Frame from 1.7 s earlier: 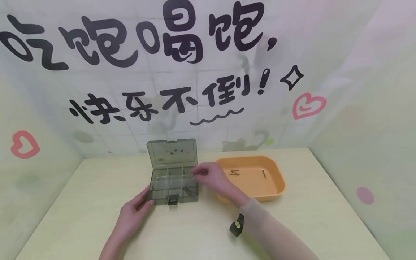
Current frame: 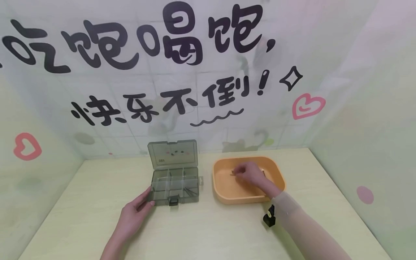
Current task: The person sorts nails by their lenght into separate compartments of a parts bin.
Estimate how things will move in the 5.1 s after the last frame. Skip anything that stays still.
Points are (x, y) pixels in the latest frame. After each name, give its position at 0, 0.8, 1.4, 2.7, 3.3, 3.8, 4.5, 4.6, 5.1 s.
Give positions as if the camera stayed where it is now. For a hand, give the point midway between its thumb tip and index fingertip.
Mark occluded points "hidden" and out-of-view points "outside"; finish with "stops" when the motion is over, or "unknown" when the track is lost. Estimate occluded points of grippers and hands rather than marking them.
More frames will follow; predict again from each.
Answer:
small dark nail: (233, 175) (235, 176) (236, 177) (228, 175) (218, 174) (204, 174) (186, 181) (184, 182) (176, 184)
right hand: (230, 174) (233, 178) (233, 178) (224, 176) (214, 174) (201, 175) (182, 181) (180, 182) (173, 185)

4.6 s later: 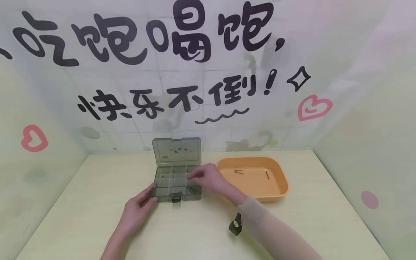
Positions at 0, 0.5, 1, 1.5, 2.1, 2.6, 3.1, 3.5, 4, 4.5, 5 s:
small dark nail: (188, 179) (180, 181) (177, 181) hidden hidden hidden hidden hidden hidden hidden hidden
right hand: (184, 180) (176, 182) (173, 183) (177, 181) (190, 175) (211, 168) (224, 164) (231, 166) (235, 169) (236, 171) (236, 172)

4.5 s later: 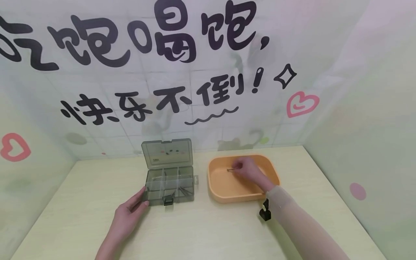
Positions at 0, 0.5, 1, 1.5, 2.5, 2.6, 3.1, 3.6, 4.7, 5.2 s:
small dark nail: (231, 171) (231, 171) (231, 171) (231, 171) (230, 170) (228, 169) (221, 169) (211, 172) (176, 182) (168, 183)
right hand: (228, 170) (228, 172) (228, 171) (227, 171) (226, 171) (225, 171) (217, 171) (207, 174) (172, 183) (166, 185)

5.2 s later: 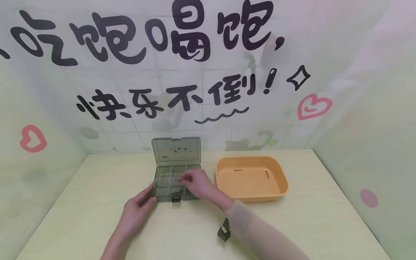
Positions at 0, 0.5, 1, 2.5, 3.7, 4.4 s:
right hand: (175, 182) (175, 183) (178, 184) (229, 165) (235, 170) (232, 174)

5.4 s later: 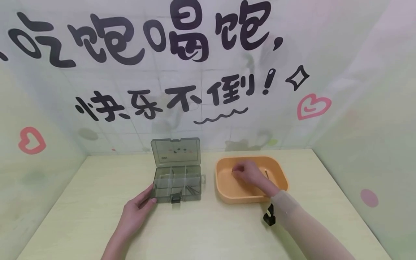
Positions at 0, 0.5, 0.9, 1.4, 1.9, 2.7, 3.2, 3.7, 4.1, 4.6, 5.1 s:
small dark nail: (235, 172) (233, 170) (227, 171) (220, 169) (209, 172) (186, 179) (177, 180) hidden hidden hidden hidden
right hand: (228, 172) (226, 170) (221, 172) (213, 170) (202, 173) (179, 181) (172, 181) (173, 180) (184, 175) (205, 170) (238, 165)

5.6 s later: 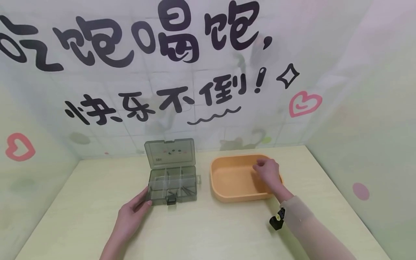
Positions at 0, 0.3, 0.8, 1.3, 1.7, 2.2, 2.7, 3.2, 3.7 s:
small dark nail: hidden hidden hidden hidden (252, 170) (247, 174) (244, 173) stops
right hand: (250, 164) (252, 170) (255, 170) (255, 169) (257, 170) (244, 170) (238, 172) stops

